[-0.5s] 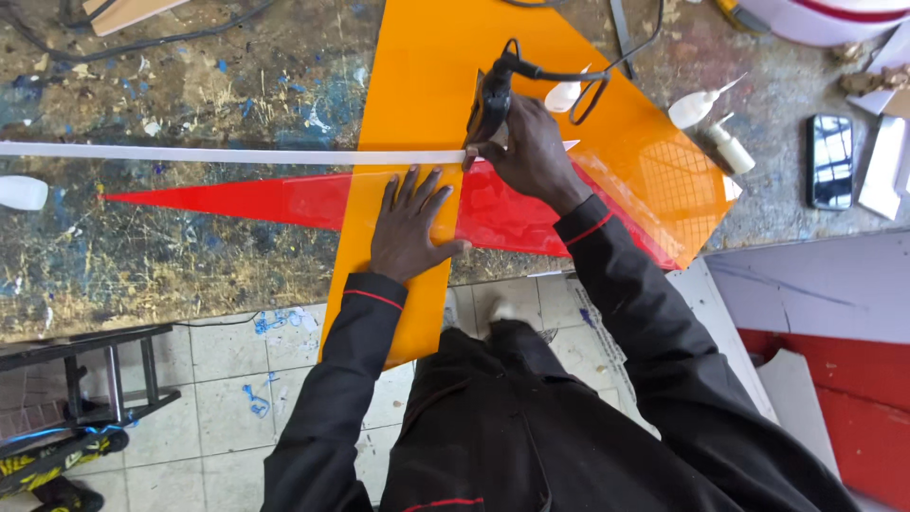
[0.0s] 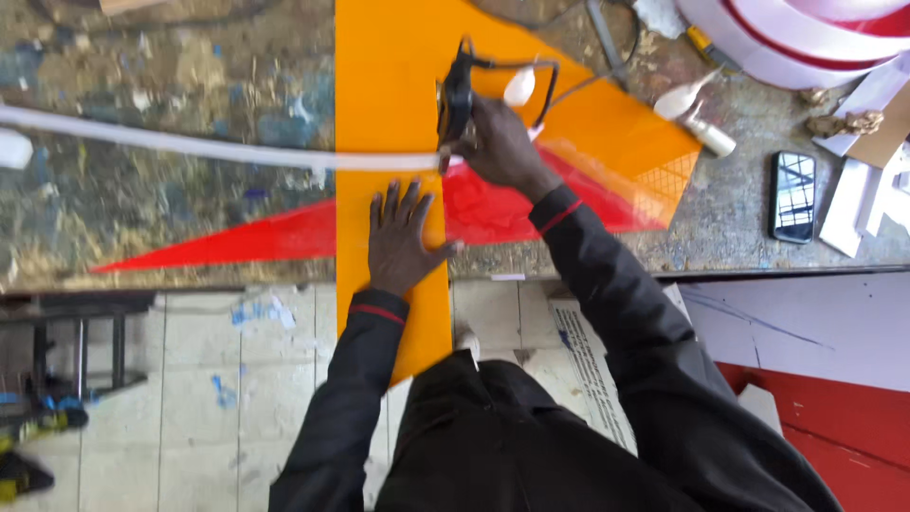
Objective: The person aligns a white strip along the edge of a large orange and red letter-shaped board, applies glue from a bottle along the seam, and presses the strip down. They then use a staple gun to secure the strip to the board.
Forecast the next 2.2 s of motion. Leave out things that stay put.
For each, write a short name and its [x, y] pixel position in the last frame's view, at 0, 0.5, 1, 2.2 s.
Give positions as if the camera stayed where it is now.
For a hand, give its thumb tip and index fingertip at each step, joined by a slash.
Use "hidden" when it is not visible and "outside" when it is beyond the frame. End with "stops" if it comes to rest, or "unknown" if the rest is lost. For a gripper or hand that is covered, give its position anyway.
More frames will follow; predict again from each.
long white strip: [220, 152] [234, 156] [245, 151] [259, 135]
black corded tool: [456, 97] [474, 93] [475, 96] [486, 107]
red triangular sheet: [469, 209] [487, 204] [490, 203] [474, 187]
left hand: [460, 240]/[430, 191] [480, 236]/[445, 188] [480, 230]/[445, 187] [421, 167]/[414, 135]
right hand: [446, 146]/[457, 112] [458, 144]/[474, 109] [459, 143]/[475, 115] [463, 142]/[467, 130]

